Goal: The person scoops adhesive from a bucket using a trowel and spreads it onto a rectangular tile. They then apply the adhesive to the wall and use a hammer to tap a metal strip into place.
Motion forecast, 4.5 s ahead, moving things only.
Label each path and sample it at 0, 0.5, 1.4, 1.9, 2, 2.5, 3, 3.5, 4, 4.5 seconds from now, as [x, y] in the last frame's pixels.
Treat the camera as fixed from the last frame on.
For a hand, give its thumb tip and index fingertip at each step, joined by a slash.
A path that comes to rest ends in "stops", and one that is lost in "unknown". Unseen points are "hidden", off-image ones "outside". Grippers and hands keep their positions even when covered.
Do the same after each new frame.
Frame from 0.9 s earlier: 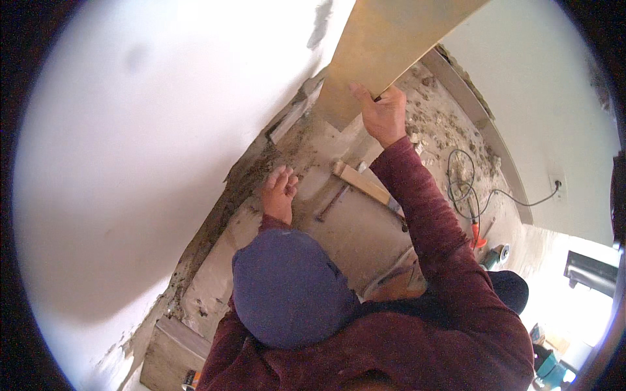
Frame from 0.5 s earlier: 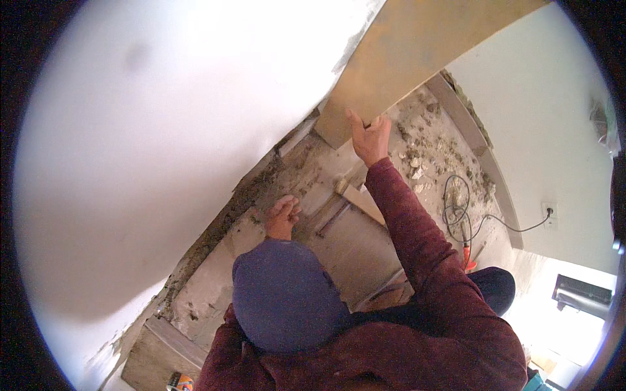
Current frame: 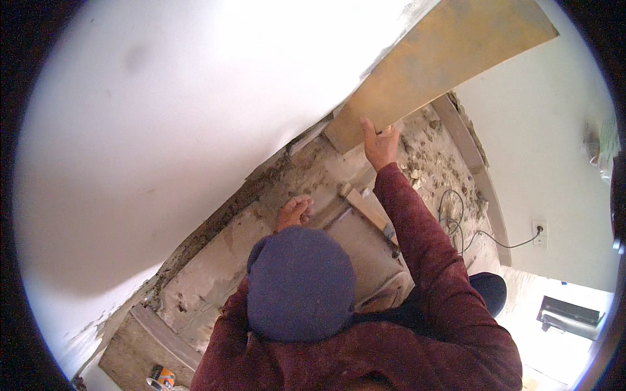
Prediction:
long yellowish-tan flat board: [430, 61] [473, 73] [454, 56] [450, 55] [452, 55] [442, 58] [468, 186] [449, 218] stops
left hand: [304, 201]/[308, 198] [161, 250]/[119, 249] [149, 196]/[117, 196] [140, 222]/[107, 221] [138, 225]/[105, 223] [229, 224]/[202, 184] [309, 166]/[317, 169] [394, 122]/[393, 103] [445, 227]/[447, 223] [393, 327]/[387, 279]
right hand: [364, 121]/[369, 118] [451, 89]/[451, 89] [432, 73]/[433, 73] [431, 72]/[432, 70] [431, 72]/[432, 71] [432, 73]/[433, 73] [473, 226]/[473, 216] [408, 230]/[409, 231] [426, 241]/[423, 237] [488, 343]/[471, 334]

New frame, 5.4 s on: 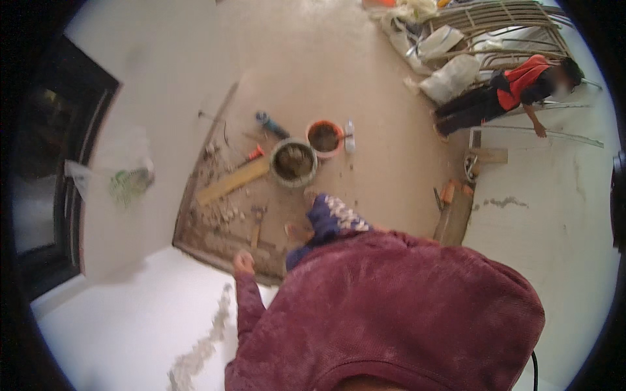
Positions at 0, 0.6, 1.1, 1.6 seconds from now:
left hand: [245, 262]/[245, 262] [319, 278]/[316, 278] [337, 220]/[332, 220] [362, 217]/[359, 220]
right hand: [363, 223]/[369, 224] [418, 185]/[419, 193] [423, 168]/[422, 176] [413, 138]/[412, 143]

